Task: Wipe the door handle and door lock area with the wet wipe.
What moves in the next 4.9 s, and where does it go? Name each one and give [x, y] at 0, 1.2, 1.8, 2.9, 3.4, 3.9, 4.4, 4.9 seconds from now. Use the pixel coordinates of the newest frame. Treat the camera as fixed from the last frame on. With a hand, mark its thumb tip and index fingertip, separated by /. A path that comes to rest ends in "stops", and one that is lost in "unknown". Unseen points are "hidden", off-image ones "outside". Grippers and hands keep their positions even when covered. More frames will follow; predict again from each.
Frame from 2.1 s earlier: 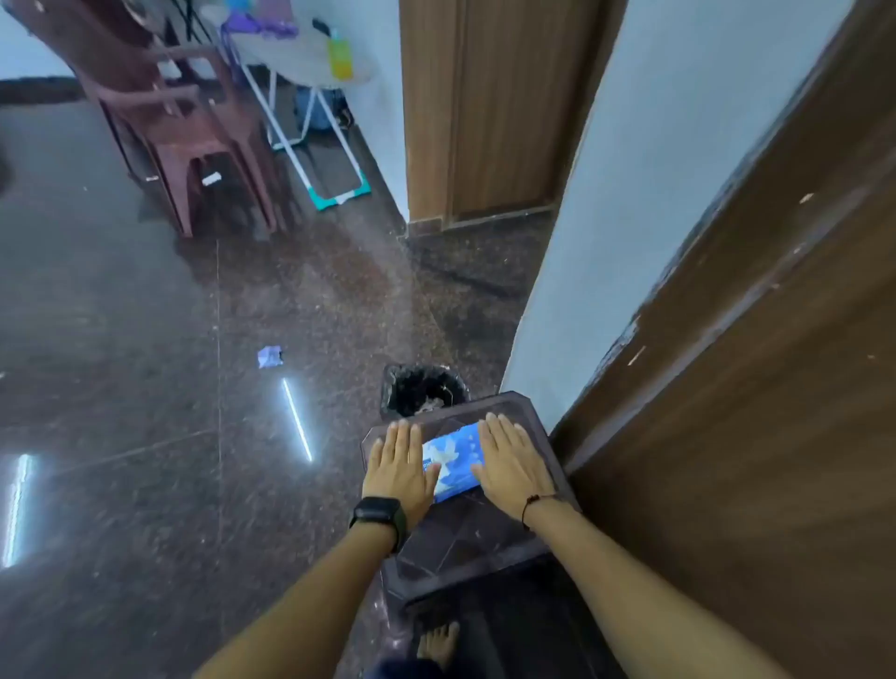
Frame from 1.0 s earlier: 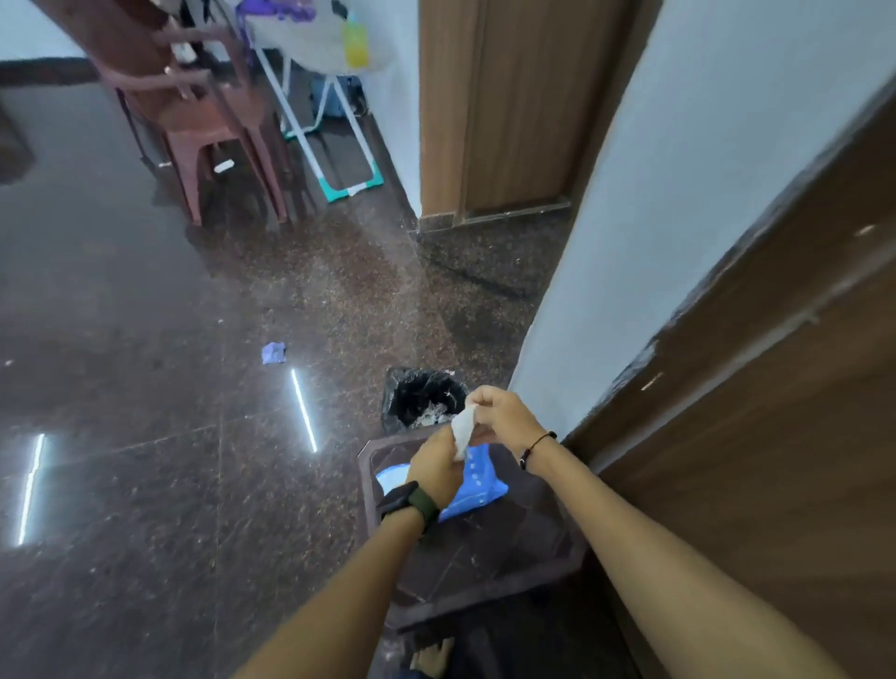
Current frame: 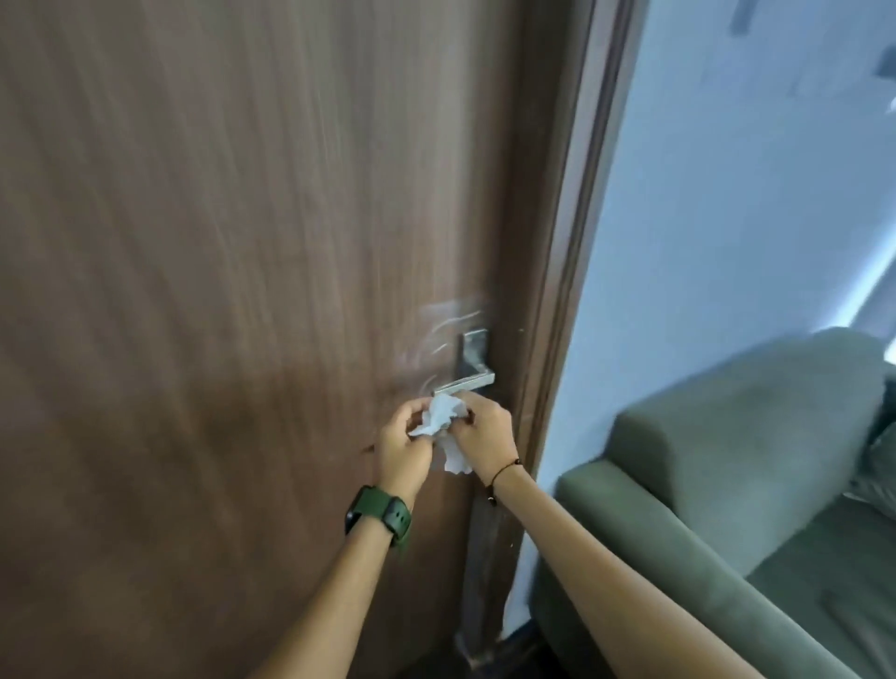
white wet wipe: [444, 424] [472, 375] [477, 372] [465, 366] [479, 377] [476, 380] [486, 389] [484, 388]
left hand: [430, 430]/[443, 403] [440, 383]/[451, 376] stops
right hand: [454, 423]/[441, 408] [484, 373]/[474, 362] [484, 377]/[475, 372] [477, 359]/[475, 376] [490, 369]/[480, 373] [488, 369]/[477, 369] [486, 383]/[469, 368] [501, 381]/[471, 378]

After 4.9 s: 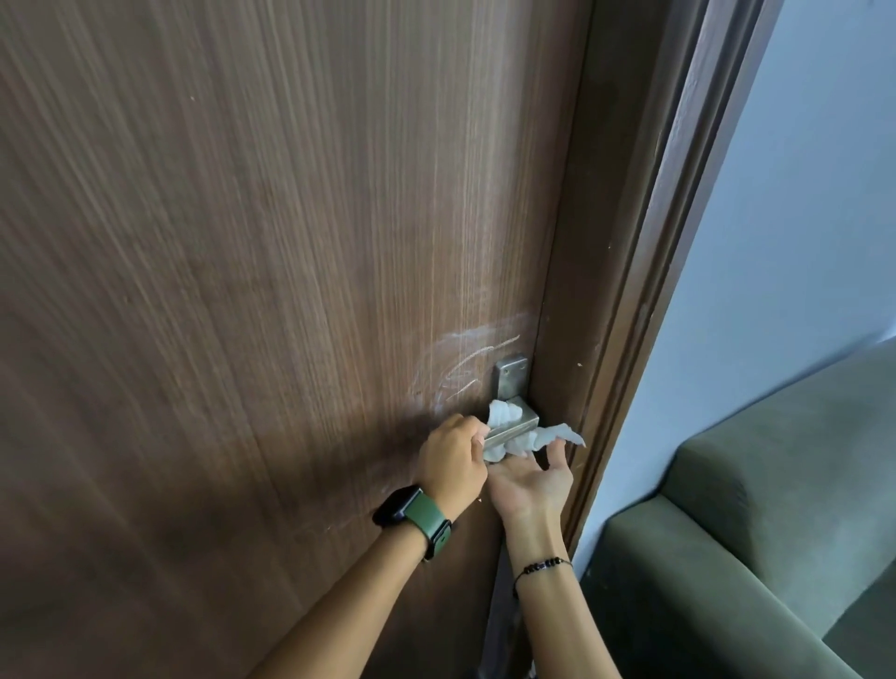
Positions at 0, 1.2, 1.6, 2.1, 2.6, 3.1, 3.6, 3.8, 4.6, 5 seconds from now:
white wet wipe: [524, 434] [499, 445] [463, 444] [491, 422] [466, 457] [525, 405] [455, 441] [471, 485] hidden hidden
left hand: [472, 432]/[485, 428] [442, 417]/[469, 428] [420, 433]/[461, 446] [417, 436]/[459, 452] [438, 440]/[455, 452] [441, 444]/[464, 456] [430, 442]/[460, 447] [428, 472]/[459, 484] [427, 441]/[465, 451] [414, 451]/[447, 459]
right hand: [547, 427]/[505, 417] [514, 429]/[505, 435] [477, 438]/[457, 441] [507, 421]/[489, 410] [461, 441]/[446, 435] [528, 411]/[513, 413] [460, 473]/[451, 450] [468, 470]/[466, 469] [471, 434]/[494, 437] [463, 437]/[489, 442]

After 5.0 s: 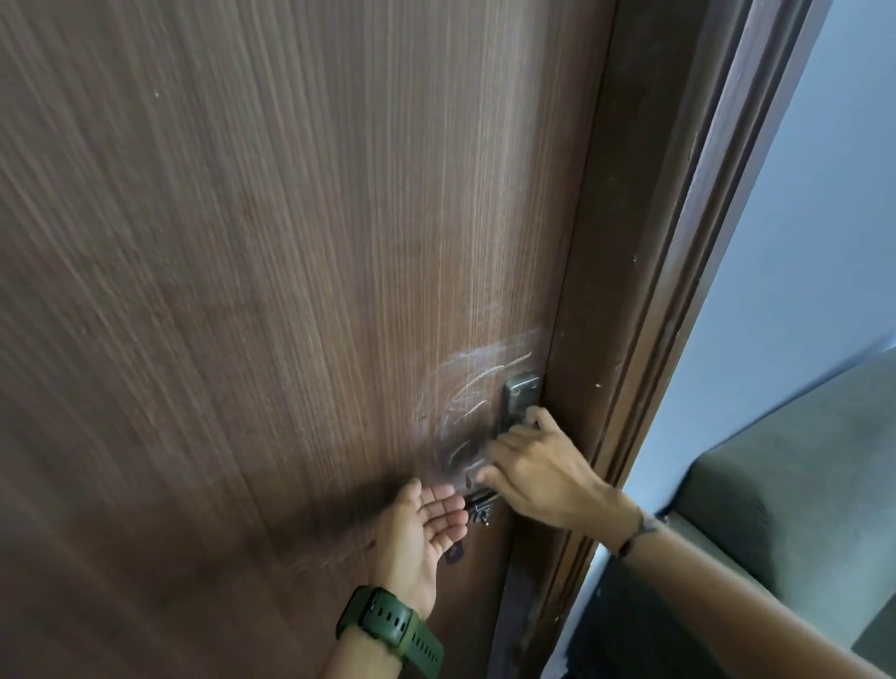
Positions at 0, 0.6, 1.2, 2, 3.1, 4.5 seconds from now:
white wet wipe: hidden hidden [526, 417] [542, 443] [490, 499] hidden
left hand: [418, 479]/[455, 488] [438, 472]/[473, 482] [468, 471]/[482, 470] [470, 472]/[485, 468] [437, 493]/[458, 494] unknown
right hand: [472, 464]/[500, 468] [495, 446]/[495, 459] [518, 471]/[534, 411] [541, 402]/[518, 423] [477, 502]/[467, 496] unknown

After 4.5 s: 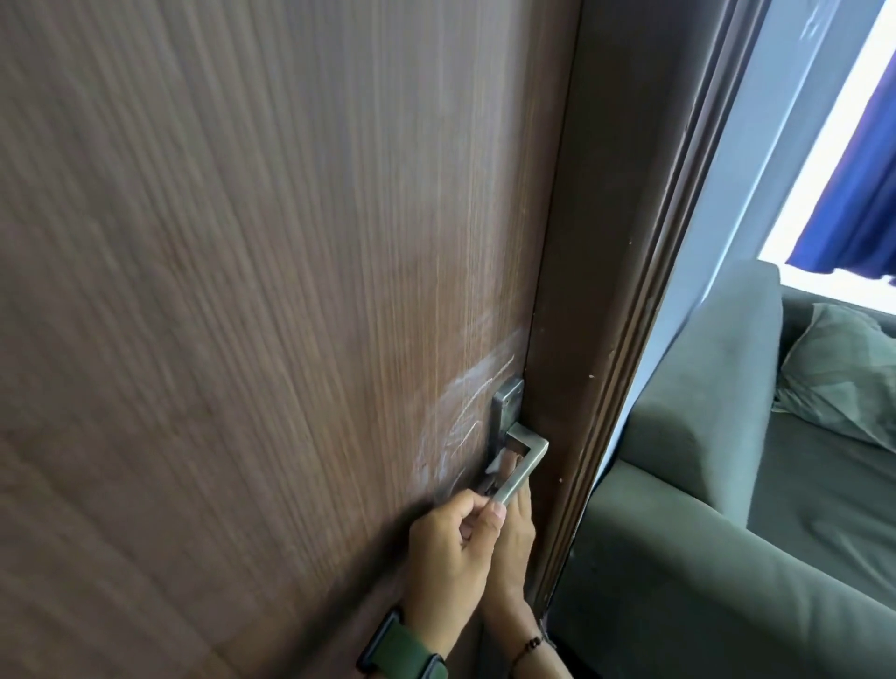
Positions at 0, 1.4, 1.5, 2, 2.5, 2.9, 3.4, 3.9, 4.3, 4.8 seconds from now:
white wet wipe: hidden hidden hidden hidden hidden [513, 418] [516, 411] [520, 384] [516, 400] [521, 386]

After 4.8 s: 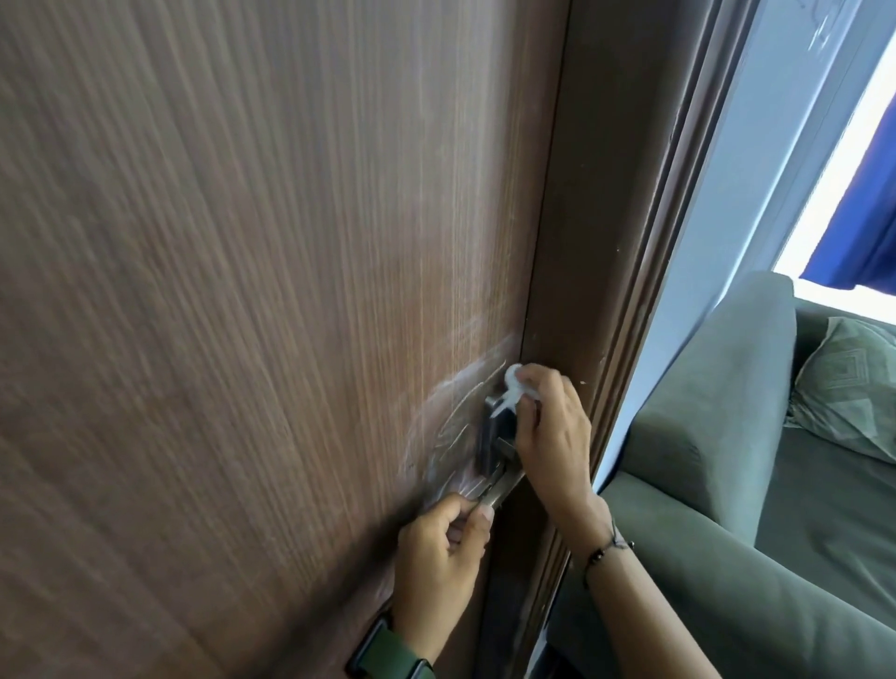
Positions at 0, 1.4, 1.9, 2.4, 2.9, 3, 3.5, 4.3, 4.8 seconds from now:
white wet wipe: [512, 391] [501, 423] [487, 443] [498, 413] [500, 426] [492, 433] [516, 406] [499, 451] [505, 432]
right hand: [526, 396]/[518, 377] [505, 426]/[504, 425] [487, 433]/[512, 403] [483, 413]/[496, 404] [494, 424]/[504, 437] [494, 443]/[496, 451] [534, 407]/[522, 410] [517, 444]/[506, 453] [520, 425]/[509, 434]

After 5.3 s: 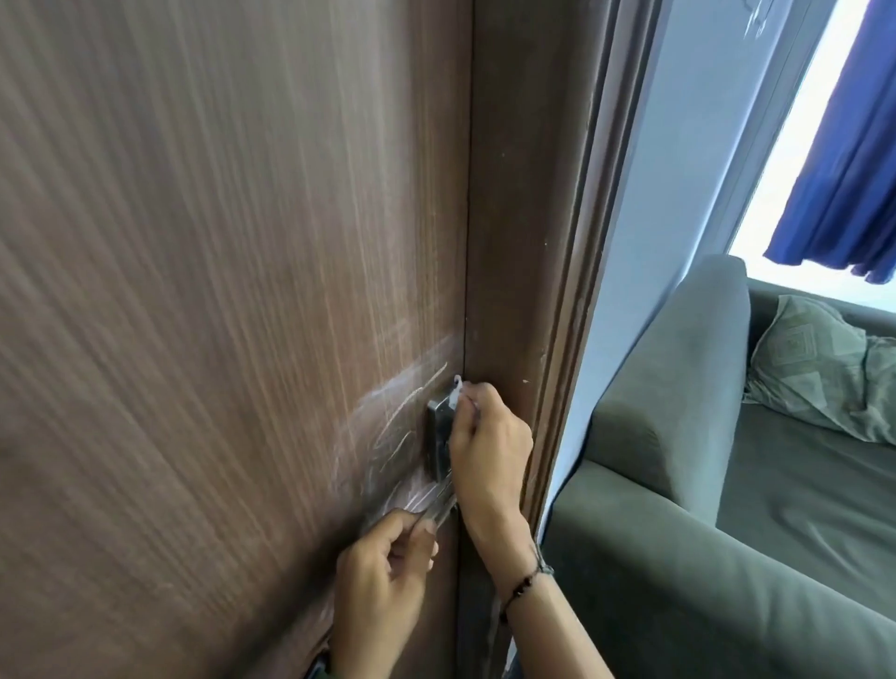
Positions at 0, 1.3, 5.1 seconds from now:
white wet wipe: [456, 392] [474, 437] [395, 360]
brown wooden door with metal lever handle: [231, 329] [231, 329] [169, 300]
left hand: [427, 522]/[436, 549] [479, 470]/[456, 511] [389, 426]/[377, 436]
right hand: [471, 397]/[457, 406] [487, 455]/[459, 439] [394, 359]/[392, 354]

